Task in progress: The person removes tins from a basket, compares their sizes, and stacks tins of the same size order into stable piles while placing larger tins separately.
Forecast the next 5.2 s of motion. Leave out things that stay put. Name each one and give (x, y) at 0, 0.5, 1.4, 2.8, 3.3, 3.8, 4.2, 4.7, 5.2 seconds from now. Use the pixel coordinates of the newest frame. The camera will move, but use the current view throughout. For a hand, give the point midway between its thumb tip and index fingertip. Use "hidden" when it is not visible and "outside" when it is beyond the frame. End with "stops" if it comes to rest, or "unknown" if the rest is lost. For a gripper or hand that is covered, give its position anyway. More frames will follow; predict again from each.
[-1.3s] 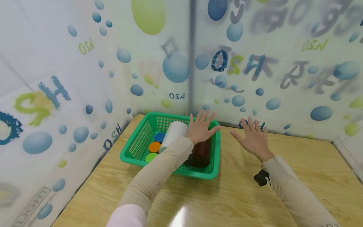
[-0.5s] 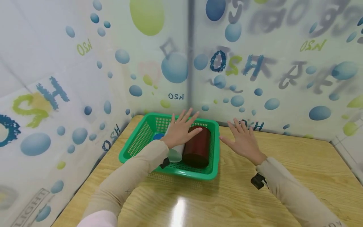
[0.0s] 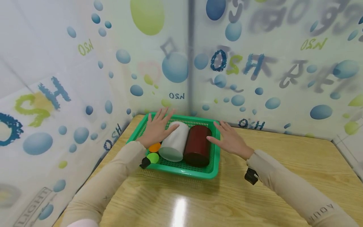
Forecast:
large dark red tin: (198, 146) (198, 146) (198, 146) (192, 145) (193, 145) (192, 145) (192, 144) (192, 141) (197, 134)
right hand: (209, 130) (201, 125) (197, 127) (195, 133) (196, 135) (194, 136) (194, 136) (192, 132) (205, 123)

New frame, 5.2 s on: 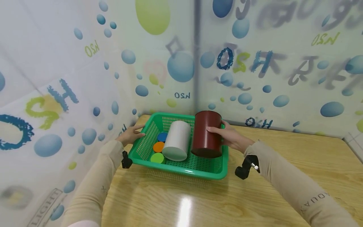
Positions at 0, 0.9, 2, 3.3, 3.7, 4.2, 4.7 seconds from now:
large dark red tin: (207, 134) hidden (302, 141) (297, 143) stops

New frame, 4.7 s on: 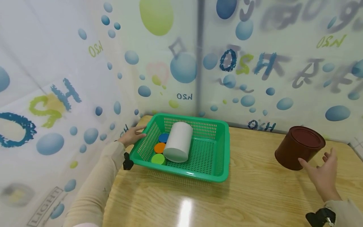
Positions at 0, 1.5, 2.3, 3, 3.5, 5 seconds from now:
large white tin: (178, 142) (178, 142) (178, 142) (178, 142) (182, 143) (191, 144)
right hand: (313, 152) (208, 128) (182, 124) (180, 129) (183, 130) (191, 130)

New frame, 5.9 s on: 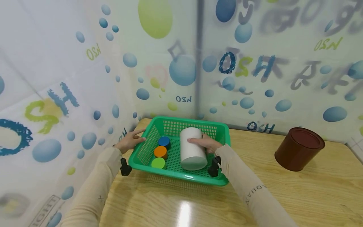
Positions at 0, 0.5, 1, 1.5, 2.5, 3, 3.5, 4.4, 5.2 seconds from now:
large white tin: (193, 149) (194, 145) (199, 136) (218, 132) (302, 161) (329, 182) (328, 183) (322, 175) (322, 175)
right hand: (190, 138) (192, 131) (201, 124) (223, 121) (313, 153) (341, 179) (337, 179) (326, 178) (321, 178)

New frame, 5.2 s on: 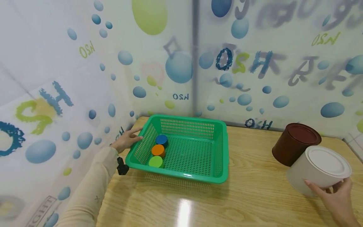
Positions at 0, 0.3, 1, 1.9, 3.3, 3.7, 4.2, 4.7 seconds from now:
right hand: (318, 174) (318, 173) (321, 185) (270, 166) (182, 118) (172, 115) (168, 122) (163, 133)

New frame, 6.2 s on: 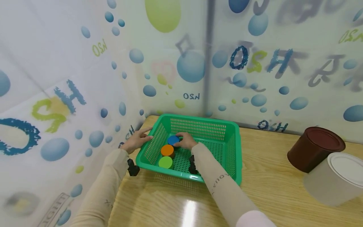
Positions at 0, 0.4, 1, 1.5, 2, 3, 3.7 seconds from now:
small blue tin: (174, 141) (175, 142) (184, 146) (184, 146) (184, 146) (200, 141) (246, 144)
right hand: (171, 140) (173, 141) (180, 145) (181, 144) (180, 145) (195, 139) (243, 143)

